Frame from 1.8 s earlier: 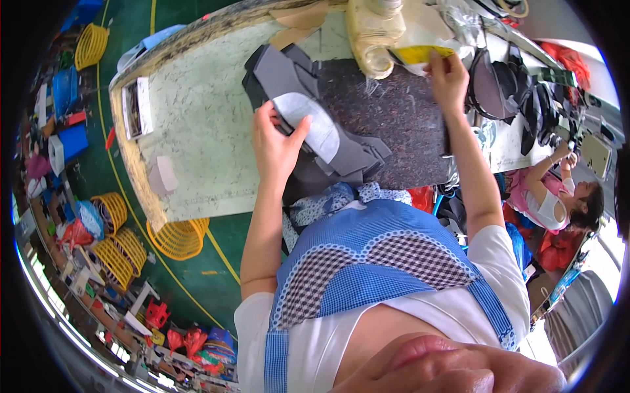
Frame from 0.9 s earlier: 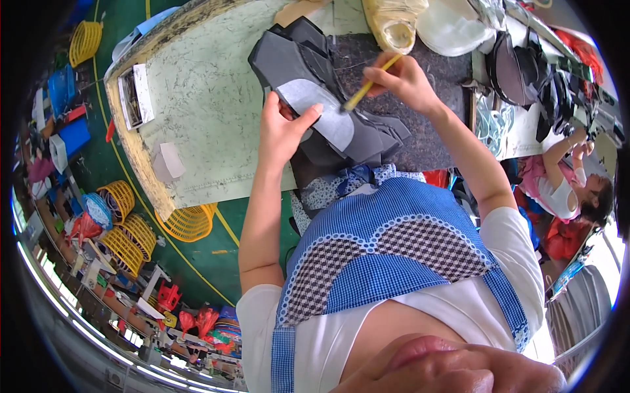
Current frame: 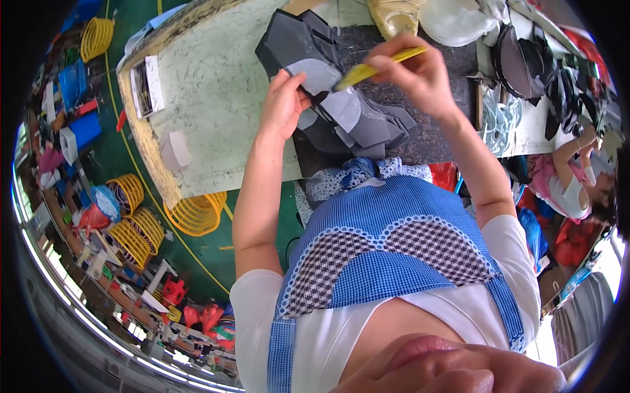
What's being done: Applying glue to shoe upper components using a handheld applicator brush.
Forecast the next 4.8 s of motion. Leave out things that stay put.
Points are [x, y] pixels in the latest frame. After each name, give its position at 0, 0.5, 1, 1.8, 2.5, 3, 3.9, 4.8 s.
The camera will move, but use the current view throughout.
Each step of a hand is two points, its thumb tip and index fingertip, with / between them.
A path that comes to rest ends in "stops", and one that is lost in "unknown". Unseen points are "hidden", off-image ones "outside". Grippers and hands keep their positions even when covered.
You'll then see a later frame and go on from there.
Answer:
yellow glue brush: [379, 66] [471, 55] [443, 27] [406, 112] [404, 125] [286, 119] [455, 34] [344, 55]
black and grey shoe upper piece: [330, 93] [249, 116] [207, 112] stops
black and grey shoe upper piece: hidden [345, 102] [345, 102] [330, 106] [342, 107] [217, 159] [208, 124] [208, 124]
left hand: [304, 73]/[308, 66] [213, 109]/[230, 81] [212, 104]/[201, 101] [325, 99]/[298, 82] [321, 86]/[318, 86] [186, 156]/[190, 149] [285, 93]/[274, 78] [313, 89]/[294, 87]
right hand: [375, 70]/[378, 66] [484, 45]/[475, 48] [444, 22]/[435, 22] [403, 116]/[404, 113] [401, 119]/[398, 108] [273, 139]/[281, 129] [458, 22]/[453, 22] [341, 48]/[349, 51]

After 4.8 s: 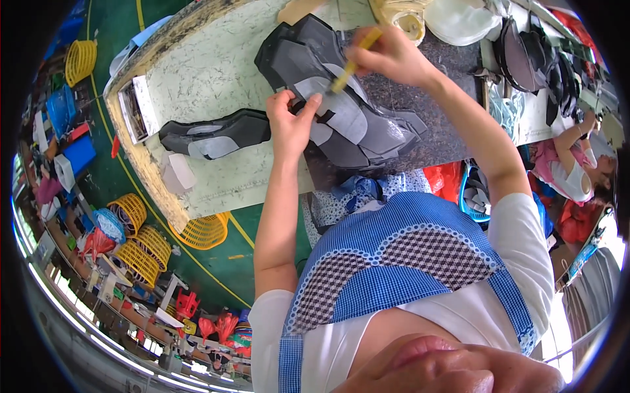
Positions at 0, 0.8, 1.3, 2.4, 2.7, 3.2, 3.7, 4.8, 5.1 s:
yellow glue brush: [354, 61] [380, 109] [316, 155] [435, 25] [421, 54] [395, 101] [416, 115] [294, 152] [264, 122]
black and grey shoe upper piece: [335, 103] [336, 97] [229, 214] [213, 152] stops
black and grey shoe upper piece: hidden hidden [329, 86] [329, 86] [335, 95] [334, 103] [340, 97] [224, 190] [228, 153]
left hand: [322, 98]/[300, 96] [301, 76]/[310, 76] [198, 196]/[200, 167] [324, 81]/[295, 66] [338, 89]/[297, 69] [336, 95]/[303, 76] [345, 93]/[315, 59] [205, 197]/[197, 187] [213, 159]/[193, 165]
right hand: [351, 54]/[359, 56] [380, 112]/[379, 102] [308, 179]/[307, 159] [444, 23]/[441, 23] [430, 34]/[422, 41] [397, 85]/[396, 95] [415, 117]/[414, 118] [285, 176]/[299, 162] [271, 136]/[278, 128]

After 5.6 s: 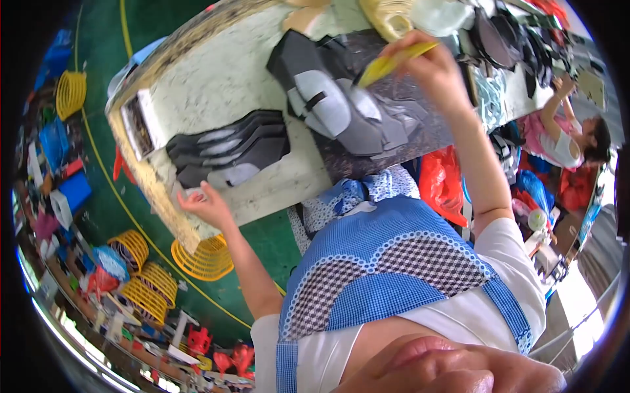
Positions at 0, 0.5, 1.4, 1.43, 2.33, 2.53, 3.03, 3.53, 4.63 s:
yellow glue brush: [394, 62] [420, 29] [322, 63] [334, 72] [376, 116] [369, 86] [288, 133] [307, 112] [301, 36]
black and grey shoe upper piece: [325, 100] [321, 105] [333, 116] [333, 117] [331, 115] [323, 136] [236, 186] [233, 181] [233, 181]
black and grey shoe upper piece: hidden hidden hidden hidden hidden hidden [308, 96] [308, 96] [321, 104]
left hand: [210, 177]/[184, 185] [308, 108]/[304, 96] [326, 110]/[319, 101] [326, 111]/[317, 101] [306, 104]/[313, 101] [292, 135]/[299, 119] [224, 195]/[210, 202] [220, 188]/[197, 197] [311, 99]/[309, 99]
right hand: [396, 61]/[395, 51] [429, 23]/[421, 26] [317, 50]/[328, 50] [332, 61]/[342, 62] [382, 118]/[376, 108] [369, 95]/[355, 83] [288, 148]/[299, 140] [310, 122]/[310, 113] [303, 34]/[315, 35]

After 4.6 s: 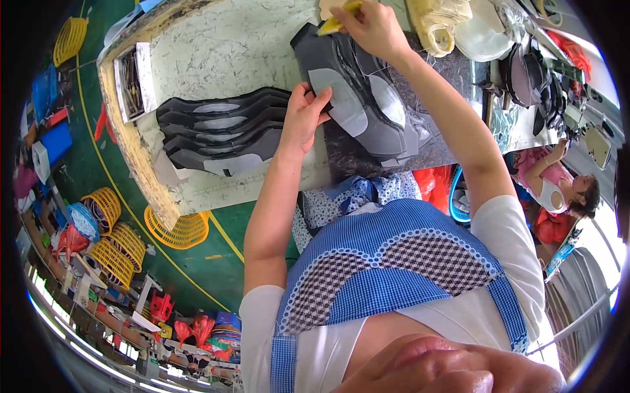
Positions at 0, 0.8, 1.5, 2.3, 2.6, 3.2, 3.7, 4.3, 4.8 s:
yellow glue brush: [339, 19] [408, 120] [396, 91] [271, 132] [485, 63] [414, 62] [407, 101] [396, 107] [398, 96]
black and grey shoe upper piece: [343, 98] [341, 101] [314, 174] [237, 165] [234, 174] stops
black and grey shoe upper piece: hidden hidden [353, 98] [353, 98] [353, 98] [352, 96] [348, 96] [355, 95] [286, 139]
left hand: [329, 88]/[325, 86] [318, 78]/[327, 78] [303, 173]/[314, 163] [218, 165]/[206, 170] [246, 143]/[239, 137] [337, 88]/[341, 86] [337, 91]/[339, 83] [329, 81]/[338, 82] [260, 133]/[278, 101]
right hand: [342, 18]/[353, 22] [416, 116]/[418, 115] [375, 101]/[374, 89] [289, 134]/[288, 124] [489, 54]/[482, 50] [429, 47]/[414, 52] [403, 93]/[409, 95] [398, 119]/[396, 107] [395, 108]/[390, 91]

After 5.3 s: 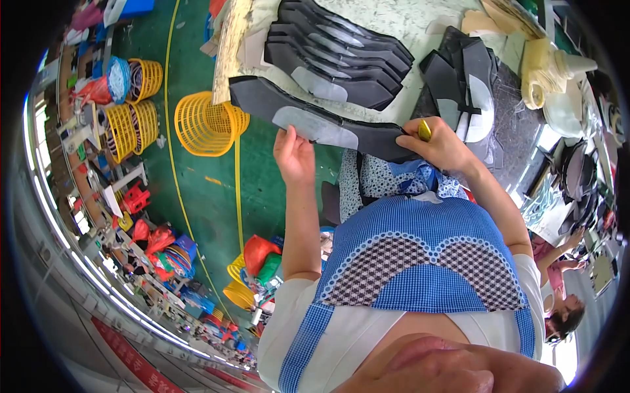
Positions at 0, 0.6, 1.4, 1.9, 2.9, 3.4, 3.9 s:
yellow glue brush: [424, 131] [366, 85] [543, 116] [499, 98] [505, 144] [417, 134] [383, 77]
black and grey shoe upper piece: [317, 125] [322, 96] [332, 87] stops
black and grey shoe upper piece: [478, 103] [478, 103] [479, 108] [475, 109] [476, 112] [329, 136] [330, 90]
left hand: [291, 126]/[293, 117] [299, 95]/[277, 91] [465, 103]/[450, 79] [460, 105]/[450, 92] [456, 75]/[463, 78] [288, 134]/[287, 125] [304, 85]/[278, 82]
right hand: [403, 140]/[420, 142] [380, 100]/[384, 97] [555, 115]/[544, 108] [503, 96]/[499, 100] [501, 147]/[498, 131] [403, 146]/[414, 140] [387, 91]/[394, 88]

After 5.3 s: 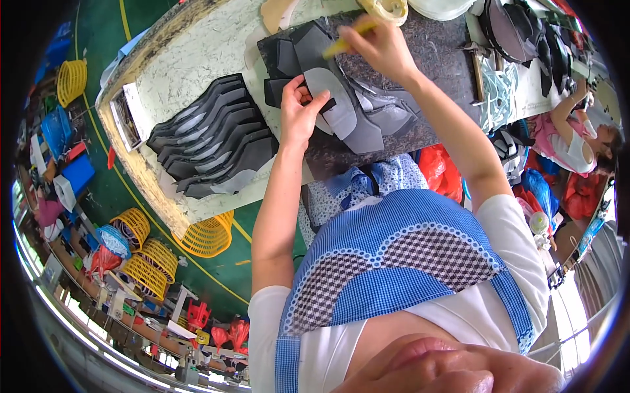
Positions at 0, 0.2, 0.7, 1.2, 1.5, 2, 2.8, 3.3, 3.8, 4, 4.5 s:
yellow glue brush: [348, 39] [396, 116] [374, 107] [387, 107] [292, 141] [267, 120] [448, 9] [406, 35] [360, 65] [401, 71] [354, 100]
black and grey shoe upper piece: [333, 100] [332, 99] [333, 101] [261, 179] [239, 219] [237, 188] [241, 192] stops
black and grey shoe upper piece: hidden hidden hidden [320, 122] [320, 122] [320, 122] [370, 177] [334, 97] [331, 101] [330, 99] [334, 96]
left hand: [328, 92]/[307, 78] [326, 92]/[311, 79] [312, 76]/[318, 73] [245, 170]/[252, 140] [234, 220]/[228, 217] [228, 189]/[204, 204] [369, 185]/[360, 163] [325, 96]/[316, 90] [326, 100]/[313, 93] [321, 97]/[305, 90] [307, 88]/[310, 85]
right hand: [350, 38]/[359, 45] [393, 109]/[399, 108] [373, 115]/[377, 107] [368, 128]/[350, 112] [292, 163]/[296, 151] [283, 126]/[287, 114] outside [413, 11]/[402, 21] [356, 62]/[363, 59] [394, 72]/[396, 70] [363, 104]/[361, 95]

